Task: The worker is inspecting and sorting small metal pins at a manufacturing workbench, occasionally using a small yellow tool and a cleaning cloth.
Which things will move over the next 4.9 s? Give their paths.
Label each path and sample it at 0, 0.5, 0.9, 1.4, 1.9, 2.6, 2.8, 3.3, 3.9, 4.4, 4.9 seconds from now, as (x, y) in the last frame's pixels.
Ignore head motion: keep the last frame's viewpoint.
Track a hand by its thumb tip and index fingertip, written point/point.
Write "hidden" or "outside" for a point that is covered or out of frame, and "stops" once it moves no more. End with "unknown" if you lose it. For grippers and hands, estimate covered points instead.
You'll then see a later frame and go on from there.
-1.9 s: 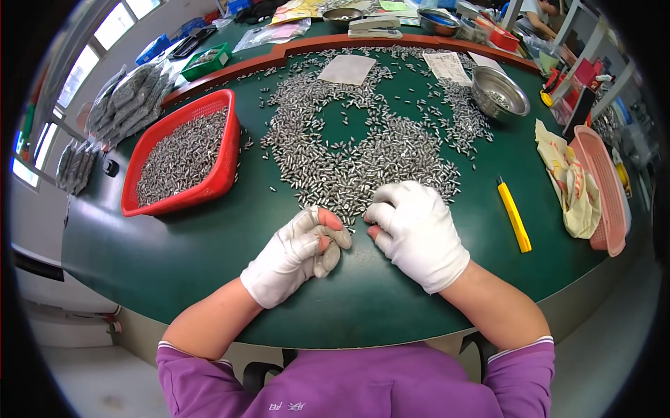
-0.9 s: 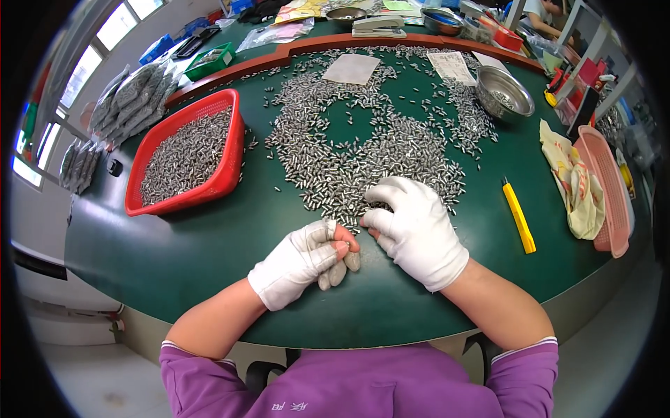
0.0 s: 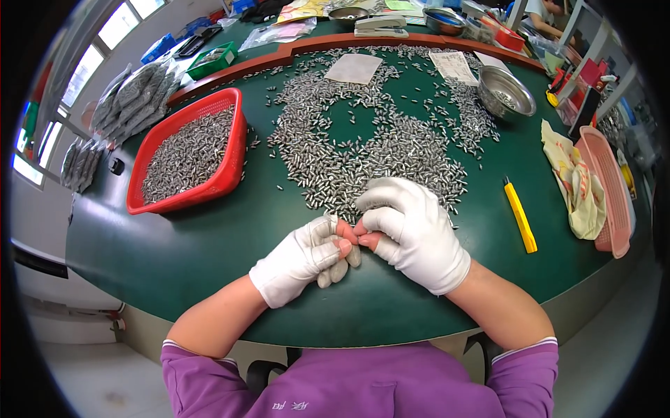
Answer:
yellow utility knife: (520, 216) (520, 216) (520, 216) (520, 216) (520, 216) (520, 216) (520, 216) (519, 212) (416, 331) (386, 326) (386, 328)
handful of small metal pins: (351, 242) (353, 241) (352, 244) (346, 238) (342, 235) (345, 232) (335, 232) (344, 267) (352, 299) stops
left hand: (346, 240)/(353, 241) (347, 243)/(351, 243) (346, 244)/(345, 245) (342, 234)/(348, 246) (333, 225)/(346, 242) (338, 226)/(342, 231) (329, 228)/(331, 230) (350, 298)/(347, 293) (345, 305)/(343, 299) (339, 304)/(337, 301) (335, 304)/(335, 302)
right hand: (365, 239)/(370, 227) (363, 246)/(365, 231) (364, 246)/(366, 237) (397, 198)/(402, 189) (367, 244)/(356, 224) (379, 224)/(376, 213) (394, 197)/(390, 182) (516, 228)/(528, 212) (421, 353)/(419, 317) (399, 351)/(388, 315) (399, 359)/(384, 318)

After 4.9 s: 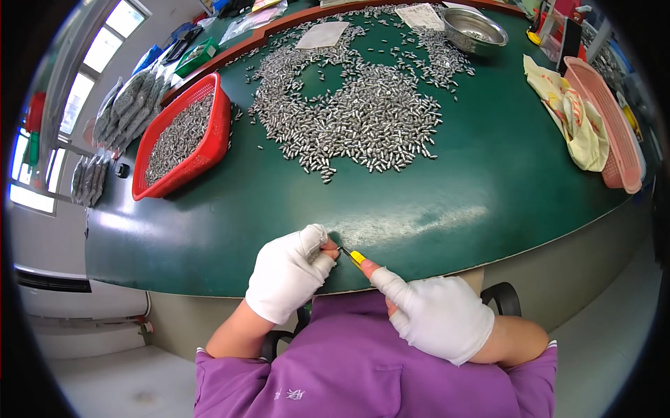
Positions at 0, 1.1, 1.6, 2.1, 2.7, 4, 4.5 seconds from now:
yellow utility knife: (371, 271) (506, 145) stops
handful of small metal pins: (338, 248) (308, 192) (334, 186) (330, 182) (315, 184) (327, 187) (318, 191)
left hand: (324, 255)/(323, 252) (311, 168)/(325, 169) (332, 184)/(335, 181) (326, 181)/(334, 184) (320, 178)/(333, 175) (334, 186)/(338, 185) (316, 172)/(333, 186)
right hand: (393, 309)/(369, 262) (376, 171)/(374, 168) (345, 183)/(339, 172) (366, 163)/(361, 153) (363, 179)/(360, 167) (345, 186)/(343, 173) (367, 158)/(366, 149)

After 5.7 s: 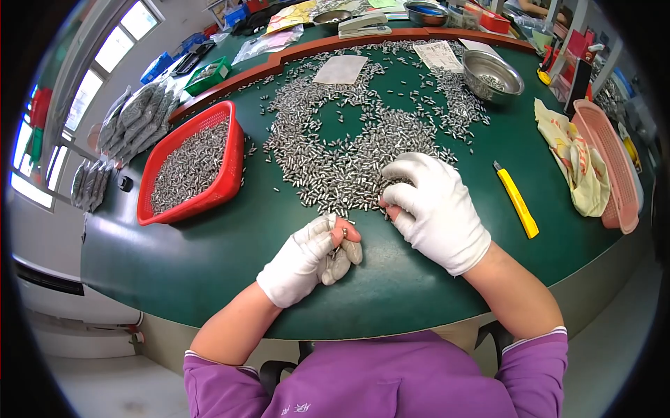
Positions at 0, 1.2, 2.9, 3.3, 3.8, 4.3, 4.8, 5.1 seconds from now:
left hand: (340, 229)/(355, 237) (352, 243)/(357, 243) (351, 238)/(357, 239) (350, 235)/(357, 237) (340, 228)/(353, 227) (352, 239)/(357, 242) (336, 231)/(355, 237) (343, 236)/(357, 236)
right hand: (393, 208)/(393, 201) (365, 249)/(362, 235) (369, 238)/(366, 226) (373, 243)/(366, 230) (389, 225)/(386, 220) (368, 244)/(365, 228) (394, 220)/(395, 212) (382, 226)/(384, 215)

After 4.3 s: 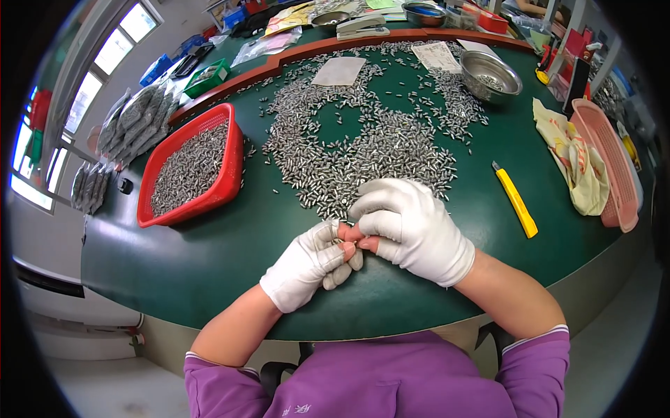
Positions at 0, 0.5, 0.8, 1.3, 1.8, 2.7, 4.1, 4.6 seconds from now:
handful of small metal pins: (349, 243) (335, 253) (338, 250) (348, 244) (341, 253) hidden hidden (326, 259)
left hand: (351, 240)/(357, 243) (335, 232)/(354, 238) (342, 237)/(356, 237) (345, 237)/(359, 246) (344, 236)/(359, 246) (320, 224)/(330, 238) (311, 255)/(318, 271) (317, 255)/(323, 270)
right hand: (367, 245)/(364, 229) (393, 221)/(394, 212) (382, 227)/(383, 215) (366, 246)/(368, 227) (373, 238)/(371, 222) (490, 157)/(495, 135) (563, 96)/(584, 97) (560, 95)/(579, 94)

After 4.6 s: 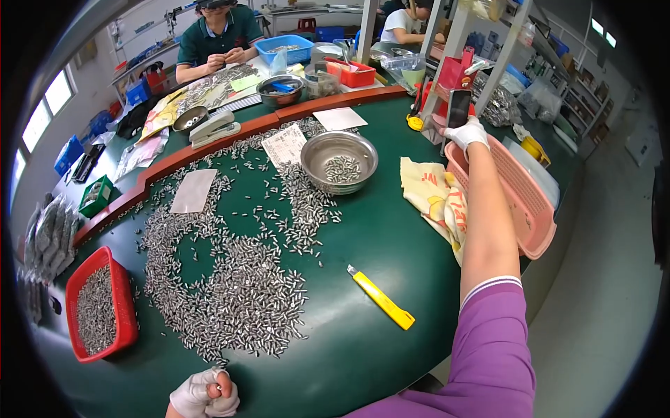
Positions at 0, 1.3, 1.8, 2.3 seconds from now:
yellow utility knife: (382, 299) (382, 299) (400, 298) (319, 417)
handful of small metal pins: (219, 388) (220, 377) (245, 392) (267, 403)
left hand: (210, 387)/(221, 396) (213, 378)/(227, 381) (262, 403)/(260, 399) (263, 413)/(260, 404)
right hand: (441, 131)/(464, 120) (346, 254)/(330, 227) (410, 312)/(421, 298) outside/(317, 410)

